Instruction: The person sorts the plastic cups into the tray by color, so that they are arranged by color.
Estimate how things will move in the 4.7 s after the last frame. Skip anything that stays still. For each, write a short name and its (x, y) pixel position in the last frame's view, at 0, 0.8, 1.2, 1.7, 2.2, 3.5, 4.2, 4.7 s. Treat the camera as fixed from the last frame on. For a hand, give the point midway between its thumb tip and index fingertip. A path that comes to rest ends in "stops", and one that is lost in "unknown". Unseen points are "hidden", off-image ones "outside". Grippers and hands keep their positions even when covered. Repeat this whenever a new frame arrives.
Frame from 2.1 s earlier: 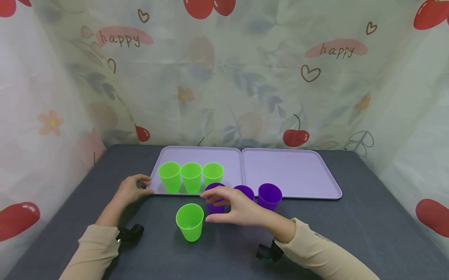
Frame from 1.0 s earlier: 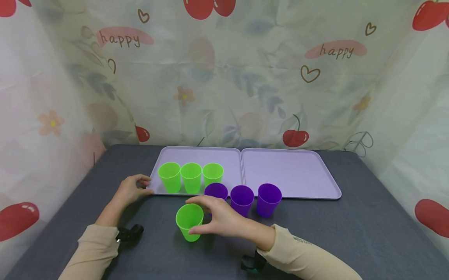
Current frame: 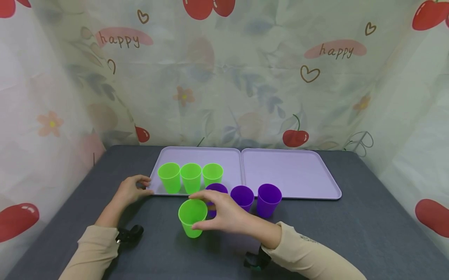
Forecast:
green plastic cup: (193, 217) (204, 203) (213, 195) (225, 182) (235, 172) (238, 164) (237, 166) (235, 172)
right hand: (193, 209) (203, 194) (213, 186) (225, 174) (234, 165) (239, 155) (237, 158) (234, 163)

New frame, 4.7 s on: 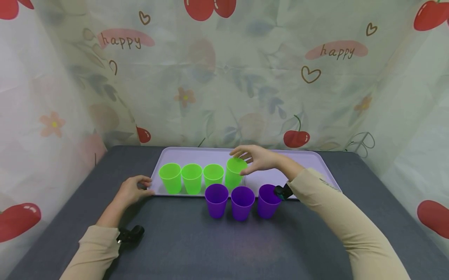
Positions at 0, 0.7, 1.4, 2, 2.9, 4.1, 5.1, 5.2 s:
left hand: (156, 186) (156, 186) (156, 186) (156, 186) (156, 186) (188, 175) (221, 191) (221, 191)
right hand: (235, 164) (233, 169) (236, 160) (264, 165) (329, 187) (327, 190) stops

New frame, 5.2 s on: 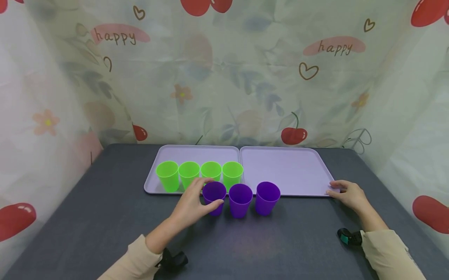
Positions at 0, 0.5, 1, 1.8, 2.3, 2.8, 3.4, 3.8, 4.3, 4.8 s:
purple plastic cup: (215, 198) (213, 195) (211, 183) (222, 161) (239, 156) (252, 162) (256, 171) (256, 175) stops
left hand: (219, 189) (217, 186) (215, 175) (226, 154) (242, 149) (255, 156) (258, 165) (258, 169) (259, 168) (254, 166)

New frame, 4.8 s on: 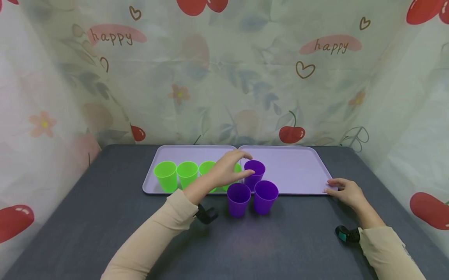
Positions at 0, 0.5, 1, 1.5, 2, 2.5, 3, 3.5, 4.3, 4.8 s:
purple plastic cup: (239, 200) (239, 200) (239, 200) (239, 200) (239, 200) (239, 200) (239, 200) (237, 197) (242, 178) (249, 166)
left hand: (252, 165) (242, 184) (238, 193) (239, 193) (240, 193) (242, 192) (242, 192) (240, 190) (245, 172) (251, 162)

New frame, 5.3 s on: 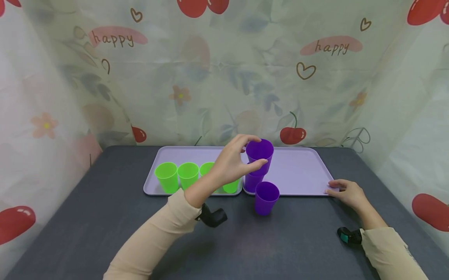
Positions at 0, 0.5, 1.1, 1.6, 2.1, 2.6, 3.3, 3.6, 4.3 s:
purple plastic cup: (260, 157) (270, 152) (280, 164) (277, 172) stops
left hand: (261, 152) (271, 148) (279, 160) (277, 168) (276, 170) (273, 168) (262, 192) (262, 193) (268, 190)

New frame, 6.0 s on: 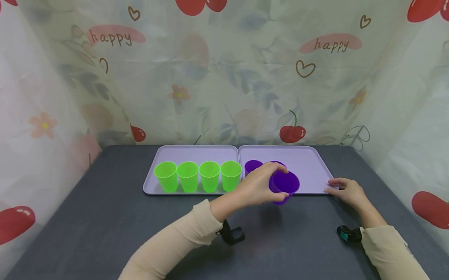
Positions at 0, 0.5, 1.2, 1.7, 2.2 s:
purple plastic cup: (284, 187) (296, 180) (300, 176) (297, 176) hidden
left hand: (285, 182) (296, 176) (299, 171) (297, 169) unknown

